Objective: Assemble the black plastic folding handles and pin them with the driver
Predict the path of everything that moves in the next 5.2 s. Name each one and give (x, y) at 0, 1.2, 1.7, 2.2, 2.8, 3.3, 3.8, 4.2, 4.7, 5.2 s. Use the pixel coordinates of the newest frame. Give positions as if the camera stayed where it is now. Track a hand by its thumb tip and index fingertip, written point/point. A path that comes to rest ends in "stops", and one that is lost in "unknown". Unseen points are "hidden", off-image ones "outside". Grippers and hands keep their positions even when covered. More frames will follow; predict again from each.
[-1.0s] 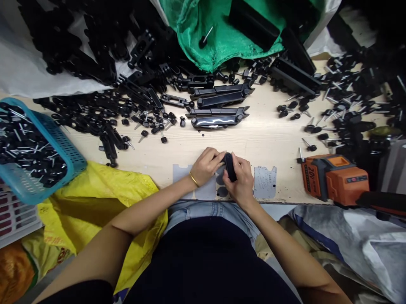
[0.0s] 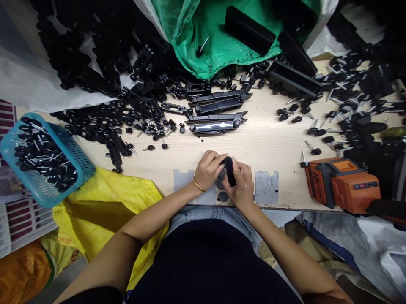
black plastic channel handle body: (230, 171) (227, 170) (219, 170) (227, 175) (221, 193) (225, 198) (227, 202) (209, 169) (210, 166) (218, 165)
short black ball-end link: (221, 164) (206, 159) (199, 163) (205, 189) (216, 235) (203, 208) (193, 185) (186, 169) (187, 166) (193, 170)
black forked plastic arm: hidden hidden (263, 175) (262, 161) (263, 173) (253, 172) (266, 180) (254, 175) (263, 167) (264, 179)
left hand: (225, 160)/(228, 153) (209, 158)/(212, 151) (200, 163)/(199, 156) (222, 176)/(223, 170) (225, 199)/(226, 184) (223, 207)/(223, 188) (220, 204)/(221, 191) (214, 172)/(219, 165) (218, 170)/(222, 162) (229, 175)/(238, 160)
right hand: (228, 174)/(232, 154) (359, 46)/(364, 48) (291, 160)/(286, 156) (249, 174)/(259, 178) (239, 176)/(235, 184) (232, 179)/(230, 191) (240, 180)/(236, 190) (243, 185)/(248, 192) (227, 175)/(226, 162) (285, 118)/(280, 113)

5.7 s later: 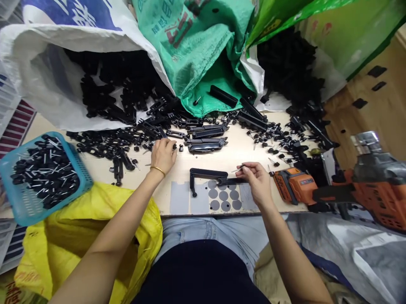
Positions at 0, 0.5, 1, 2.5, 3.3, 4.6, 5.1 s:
black plastic channel handle body: (209, 173) (208, 173) (212, 174) (209, 173) (204, 171) (221, 206) (221, 206)
short black ball-end link: (193, 185) (193, 185) (196, 184) (194, 180) (193, 182) (215, 237) (218, 237)
black forked plastic arm: (237, 181) (244, 180) (247, 185) (245, 186) (236, 181) (249, 168) (253, 172)
black-headed thumb screw: (239, 170) (229, 174) hidden hidden hidden hidden hidden
left hand: (175, 150)/(177, 143) (172, 148)/(176, 142) (179, 155)/(177, 148) (197, 185)/(191, 167) (191, 176)/(191, 168) (227, 186)/(230, 198) (226, 189)/(230, 189)
right hand: (243, 166)/(244, 164) (226, 174)/(225, 173) (227, 188)/(229, 174) (206, 179)/(194, 166) (216, 183)/(209, 170) (235, 173)/(228, 184) (237, 176)/(229, 186)

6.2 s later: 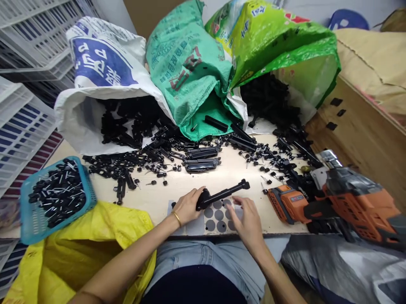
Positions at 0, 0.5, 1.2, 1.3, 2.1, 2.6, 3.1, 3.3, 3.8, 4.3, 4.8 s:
black plastic channel handle body: (204, 199) (205, 258) (203, 219) (209, 205) (207, 173) (207, 170) stops
black forked plastic arm: (228, 192) (227, 260) (222, 213) (219, 199) (216, 171) (216, 166) stops
black plastic channel handle body: (242, 143) (242, 143) (242, 143) (242, 143) (251, 157) (226, 201) (223, 197) (222, 196) (218, 193) (213, 192) (215, 199)
short black ball-end link: hidden hidden hidden hidden hidden hidden hidden hidden (193, 192) (197, 196) (203, 197)
folded black handle assembly: (202, 165) (202, 165) (202, 165) (202, 165) (206, 161) (207, 155) stops
folded black handle assembly: (202, 154) (202, 154) (202, 154) (202, 154) (205, 149) (208, 145) stops
left hand: (201, 208)/(209, 187) (200, 271)/(214, 234) (212, 230)/(209, 201) (214, 216)/(210, 191) (217, 182)/(215, 156) (215, 176)/(210, 149) (189, 156)/(185, 146) (173, 152)/(176, 148) (191, 197)/(196, 189) (201, 197)/(200, 191) (206, 197)/(205, 190)
right hand: (225, 204)/(226, 198) (227, 262)/(231, 261) unknown

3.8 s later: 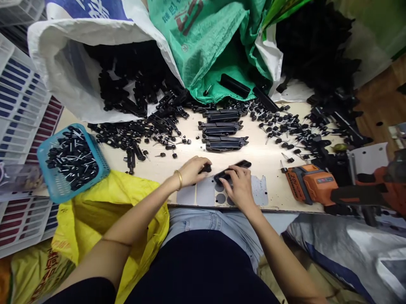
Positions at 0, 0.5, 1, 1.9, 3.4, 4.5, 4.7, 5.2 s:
short black ball-end link: (206, 168) (210, 172) (216, 173) (218, 175) (219, 173) (221, 170) stops
left hand: (204, 173)/(209, 165) (214, 173)/(213, 167) (219, 174)/(219, 167) (220, 176)/(224, 169) (223, 172)/(225, 166) (226, 171)/(229, 166) (225, 168)/(229, 162) (226, 170)/(231, 164)
right hand: (223, 179)/(226, 175) (223, 166)/(232, 166) (226, 178)/(227, 166) (229, 185)/(226, 170) (231, 183)/(229, 167) stops

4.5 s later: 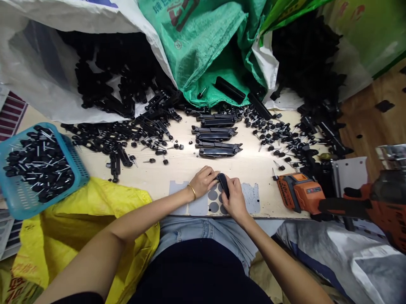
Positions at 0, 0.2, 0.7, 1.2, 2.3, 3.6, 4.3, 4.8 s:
black plastic channel handle body: (224, 185) (225, 186) (225, 185) (225, 187) (226, 187) (226, 194) (224, 189) (227, 193)
short black ball-end link: (214, 179) (217, 180) (217, 180) (217, 181) (218, 181) (210, 181) (208, 176) (211, 199)
left hand: (220, 180)/(223, 174) (219, 177)/(223, 170) (220, 179)/(225, 173) (219, 180)/(225, 174) (219, 180)/(225, 175) (213, 178)/(219, 173) (210, 176)/(213, 169) (221, 188)/(224, 186)
right hand: (225, 193)/(222, 174) (225, 193)/(222, 174) (226, 194)/(224, 174) (225, 195)/(224, 176) (226, 196)/(224, 175) (324, 125)/(328, 119) (255, 169)/(250, 171) (253, 177)/(257, 191)

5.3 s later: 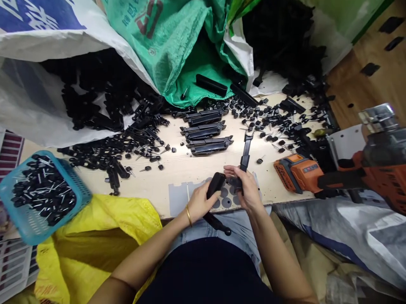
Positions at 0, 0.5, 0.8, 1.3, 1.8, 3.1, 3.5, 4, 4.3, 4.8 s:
black plastic channel handle body: (215, 186) (217, 192) (219, 197) (221, 196) (215, 186) (204, 173) (202, 173) (202, 173) (200, 173) (203, 175)
short black ball-end link: (218, 224) (223, 231) (222, 236) (212, 226) (203, 216) hidden (187, 188) stops
black forked plastic arm: (246, 154) (246, 156) (233, 161) (243, 165) (246, 170) (237, 176) (234, 177) (234, 177) (236, 176) (239, 177)
black-headed thumb screw: hidden hidden hidden hidden hidden (264, 132) (243, 166) (226, 168) hidden hidden
small black knob nut: hidden hidden hidden hidden hidden hidden (167, 147) (176, 162) (177, 166) (183, 175)
left hand: (219, 192)/(219, 188) (221, 195)/(222, 186) (220, 204)/(221, 192) (219, 204)/(219, 195) (211, 192)/(215, 184) (203, 176)/(212, 167) (164, 151)/(168, 144) (177, 165)/(175, 157) (182, 170)/(178, 165) (181, 177)/(186, 174)
right hand: (235, 168)/(228, 170) (233, 171)/(228, 177) (224, 176)/(221, 183) (227, 175)/(226, 183) (229, 178)/(226, 186) (260, 132)/(262, 129) (242, 166)/(245, 161) (226, 170)/(228, 165) (220, 176)/(215, 173) (224, 184)/(220, 170)

